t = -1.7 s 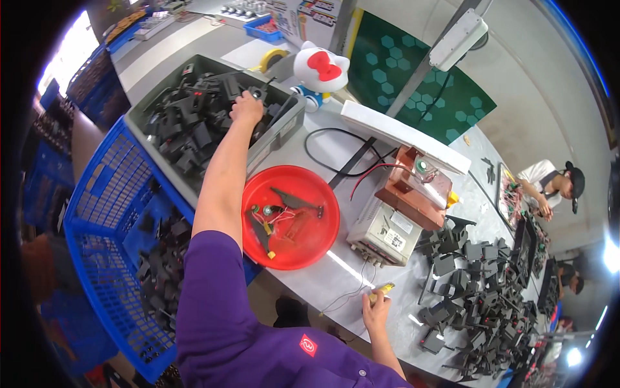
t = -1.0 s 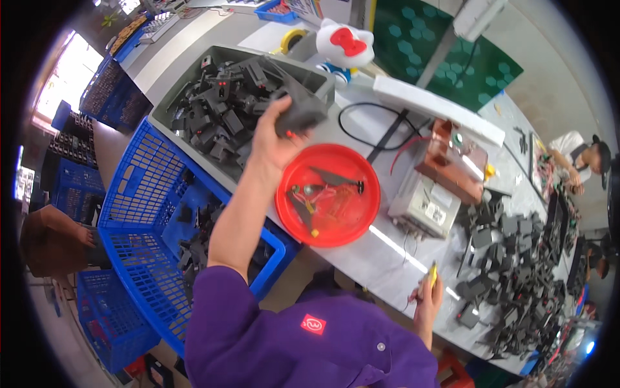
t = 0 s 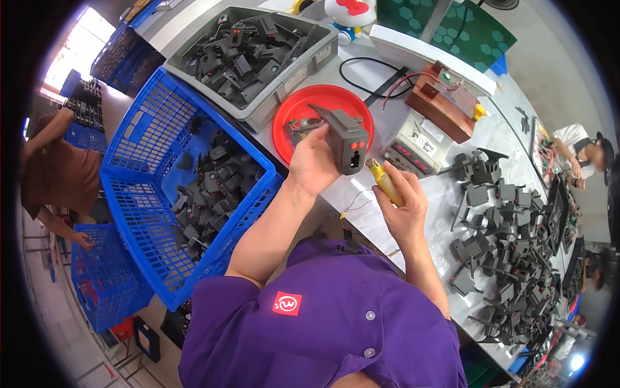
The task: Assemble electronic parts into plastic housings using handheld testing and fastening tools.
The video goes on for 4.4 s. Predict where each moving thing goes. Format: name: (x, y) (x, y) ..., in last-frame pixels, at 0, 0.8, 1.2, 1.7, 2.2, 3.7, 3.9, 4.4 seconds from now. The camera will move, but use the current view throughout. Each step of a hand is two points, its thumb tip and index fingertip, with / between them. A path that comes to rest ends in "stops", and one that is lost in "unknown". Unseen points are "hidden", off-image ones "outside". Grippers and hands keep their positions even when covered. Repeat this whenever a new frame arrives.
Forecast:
gray plastic housing with red buttons: (347, 141) (334, 239) (328, 249) (337, 253) (356, 257) (366, 255) stops
yellow wired test plug: (386, 183) (382, 251) (380, 256) (385, 265) (394, 278) (390, 280) stops
left hand: (316, 117)/(350, 124) (321, 232)/(332, 221) (311, 245)/(321, 233) (322, 248)/(334, 237) (342, 251)/(353, 242) (359, 250)/(366, 240) stops
right hand: (377, 189)/(387, 164) (377, 260)/(375, 238) (377, 264)/(373, 243) (380, 273)/(378, 254) (388, 285)/(385, 268) (386, 286)/(389, 252) (385, 287)/(390, 253) (383, 289)/(386, 270)

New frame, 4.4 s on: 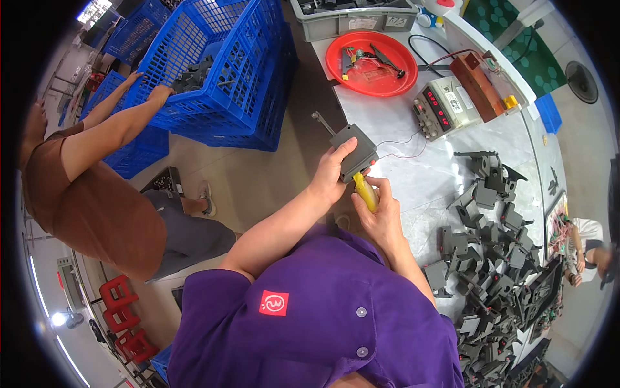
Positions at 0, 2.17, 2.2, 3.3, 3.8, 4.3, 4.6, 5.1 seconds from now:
gray plastic housing with red buttons: (355, 151) outside outside outside stops
left hand: (353, 140)/(360, 141) outside outside outside outside outside stops
right hand: (356, 197)/(368, 178) outside outside outside outside outside outside outside

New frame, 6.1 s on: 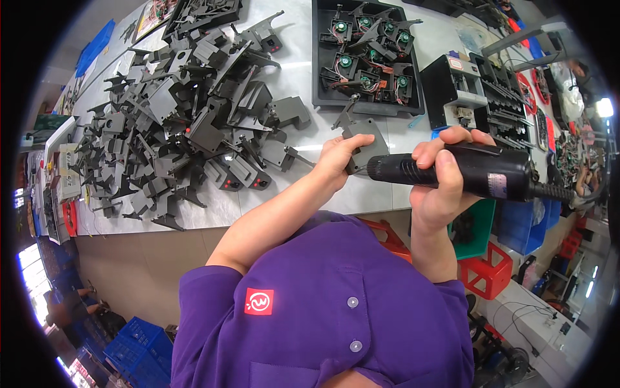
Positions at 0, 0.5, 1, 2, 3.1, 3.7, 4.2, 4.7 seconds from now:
gray plastic housing with red buttons: (364, 142) (358, 138) (355, 136) (370, 153) (412, 101) (360, 138) (364, 135) (351, 130)
black electric screwdriver: (451, 171) (438, 156) (437, 168) (484, 165) (459, 167) (450, 158) (437, 142) (437, 142)
left hand: (371, 138)/(370, 139) (367, 134)/(362, 132) (361, 130)/(355, 130) (363, 139)/(381, 144) (415, 89)/(418, 98) (340, 105)/(368, 110) (345, 108)/(368, 113) (325, 98)/(362, 107)
right hand: (444, 155)/(479, 128) (422, 135)/(451, 120) (420, 144)/(453, 131) (492, 146)/(508, 138) (452, 152)/(458, 154) (454, 141)/(468, 150) (368, 135)/(392, 112) (339, 149)/(365, 117)

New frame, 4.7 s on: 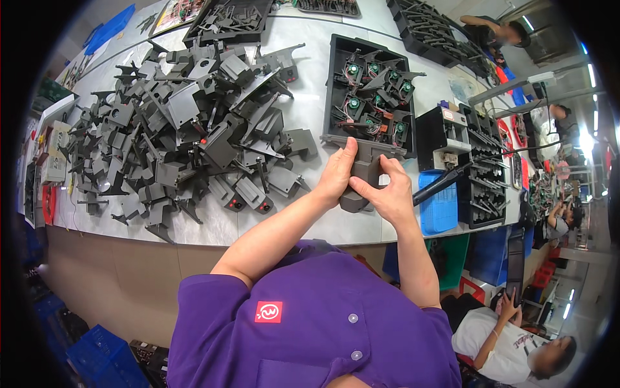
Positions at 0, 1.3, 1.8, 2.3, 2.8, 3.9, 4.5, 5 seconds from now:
gray plastic housing with red buttons: (364, 168) (357, 162) (348, 169) (349, 175) (355, 183) stops
gray L-shaped cover plate: (365, 170) (379, 166) (400, 177) (391, 184) hidden hidden hidden hidden
left hand: (349, 137)/(374, 149) (341, 125)/(366, 137) (328, 130)/(357, 144) (332, 136)/(356, 148) (344, 143)/(366, 158) (340, 146)/(359, 160) stops
right hand: (353, 183)/(375, 157) (364, 177)/(383, 156) (389, 174)/(399, 166) (379, 185)/(404, 177) (371, 168)/(373, 167) (367, 171)/(368, 162) stops

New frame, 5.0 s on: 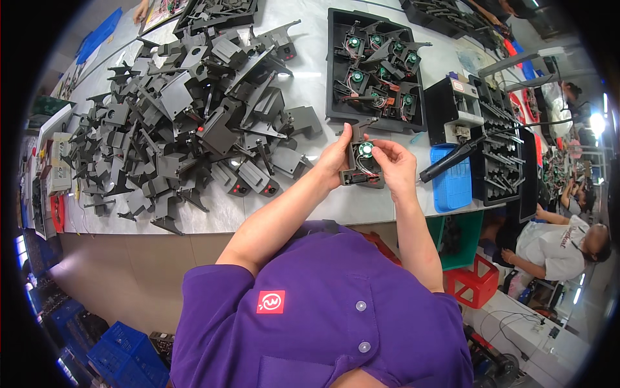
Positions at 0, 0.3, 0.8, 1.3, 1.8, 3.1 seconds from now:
gray plastic housing with red buttons: (361, 161) (359, 151) (361, 84) (352, 82) (349, 87) hidden
gray L-shaped cover plate: hidden hidden (416, 160) (416, 160) (416, 160) (381, 171)
left hand: (345, 124)/(365, 138) (345, 116)/(365, 130) (352, 60)/(363, 67) (350, 61)/(351, 67) (348, 74)/(338, 70) (346, 186)/(347, 167)
right hand: (372, 149)/(373, 142) (383, 150)/(384, 145) (416, 349)/(377, 305) (416, 318)/(392, 281) (413, 302)/(408, 290) (371, 185)/(389, 160)

